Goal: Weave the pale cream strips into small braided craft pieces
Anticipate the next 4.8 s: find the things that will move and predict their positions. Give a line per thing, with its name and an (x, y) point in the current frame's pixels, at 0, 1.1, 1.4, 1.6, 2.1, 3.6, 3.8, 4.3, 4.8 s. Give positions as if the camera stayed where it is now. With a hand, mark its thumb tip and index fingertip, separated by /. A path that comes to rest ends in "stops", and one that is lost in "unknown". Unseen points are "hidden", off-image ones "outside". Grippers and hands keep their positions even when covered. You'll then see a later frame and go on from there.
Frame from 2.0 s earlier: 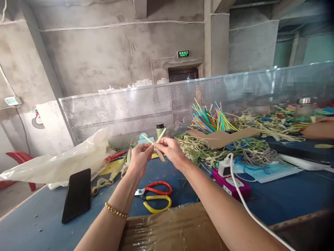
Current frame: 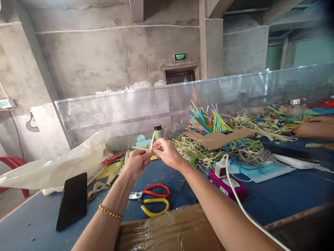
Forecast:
left hand: (156, 152)/(152, 157) (153, 146)/(149, 150) (153, 145)/(149, 150) (152, 145)/(148, 150) (149, 145)/(146, 152) (155, 149)/(157, 151) (149, 146)/(149, 148) (154, 147)/(154, 148) (152, 147)/(150, 147)
right hand: (153, 151)/(154, 148) (149, 148)/(152, 151) (149, 148)/(152, 152) (149, 148)/(151, 150) (149, 148)/(151, 152) (158, 140)/(160, 142) (155, 144)/(156, 151) (150, 152)/(153, 159) (150, 154)/(154, 161)

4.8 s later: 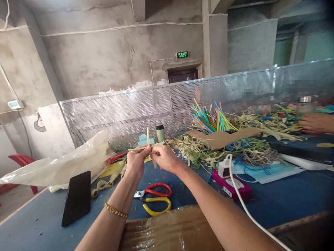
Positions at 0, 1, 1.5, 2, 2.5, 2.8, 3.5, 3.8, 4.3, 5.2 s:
crossed pale cream strips: (149, 146) (151, 148) (150, 147) (156, 151) (155, 150) (155, 151) (155, 153) stops
left hand: (153, 147)/(152, 146) (156, 148)/(155, 151) (155, 148)/(153, 153) (159, 154)/(160, 152) (156, 155)/(157, 156) (156, 155)/(156, 156) (161, 156)/(159, 155) (161, 157)/(160, 158) (162, 156)/(160, 156) (158, 155)/(160, 154)
right hand: (152, 154)/(156, 161) (155, 150)/(156, 155) (154, 149)/(155, 155) (157, 145)/(159, 149) (156, 146)/(159, 152) (156, 146)/(159, 151) (159, 141)/(161, 141) (155, 149)/(159, 152) (156, 147)/(159, 152) (157, 145)/(160, 150)

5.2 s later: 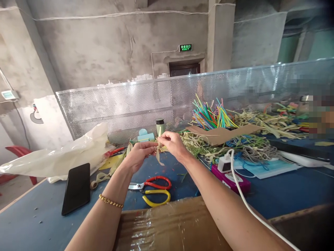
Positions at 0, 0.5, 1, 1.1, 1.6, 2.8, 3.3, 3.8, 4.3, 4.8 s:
left hand: (160, 149)/(161, 148) (156, 149)/(154, 151) (157, 146)/(156, 149) (158, 145)/(157, 148) (158, 144)/(157, 147) (156, 143)/(156, 145) (159, 144)/(159, 147) (159, 143)/(158, 146) (161, 145)/(161, 145) (159, 142)/(161, 146)
right hand: (158, 139)/(161, 144) (155, 144)/(156, 147) (158, 147)/(158, 146) (158, 146)/(158, 145) (158, 145)/(157, 143) (157, 145)/(157, 146) (158, 145)/(158, 147) (158, 145)/(159, 147) (157, 141)/(158, 143) (157, 140)/(160, 143)

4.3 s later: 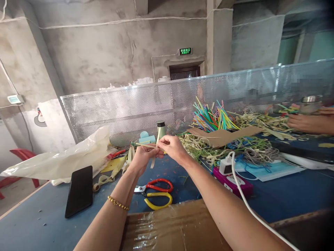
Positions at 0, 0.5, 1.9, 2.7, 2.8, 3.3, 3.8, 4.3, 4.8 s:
left hand: (162, 148)/(162, 148) (160, 145)/(162, 149) (164, 150)/(162, 153) (160, 150)/(160, 152) (161, 151)/(160, 152) (161, 150)/(158, 157) (162, 151)/(160, 155) (162, 150)/(161, 152) (160, 149)/(158, 155)
right hand: (158, 143)/(159, 146) (158, 142)/(161, 145) (158, 143)/(162, 148) (157, 150)/(161, 155) (158, 150)/(160, 155) (157, 150)/(162, 154) (158, 146)/(160, 152) (158, 146)/(161, 150) (156, 145)/(159, 149)

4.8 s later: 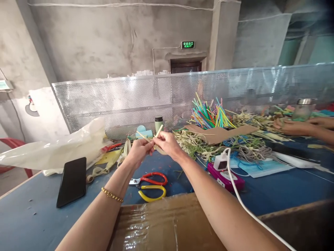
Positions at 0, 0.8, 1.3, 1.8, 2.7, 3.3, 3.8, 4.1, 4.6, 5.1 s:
left hand: (157, 142)/(154, 148) (158, 146)/(155, 151) (155, 143)/(155, 147) (155, 145)/(152, 150) (153, 145)/(152, 147) (158, 147)/(157, 148) (155, 146)/(157, 148) (156, 146)/(156, 150) (158, 147)/(158, 152) (150, 140)/(152, 139)
right hand: (153, 139)/(156, 143) (155, 139)/(157, 145) (154, 146)/(157, 151) (153, 147)/(158, 152) (153, 142)/(157, 149) (156, 140)/(157, 143) (155, 140)/(157, 143) (156, 140)/(158, 143) (155, 141)/(157, 144) (157, 134)/(157, 141)

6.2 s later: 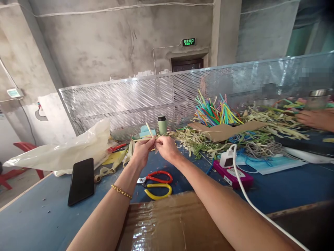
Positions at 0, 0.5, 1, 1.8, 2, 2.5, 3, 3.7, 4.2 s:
right hand: (155, 142)/(156, 149) (153, 144)/(156, 149) (161, 137)/(160, 140) (157, 140)/(157, 140) (158, 140)/(157, 139) (157, 141)/(157, 139) (157, 140)/(159, 142) (154, 138)/(154, 141) (155, 139)/(157, 145)

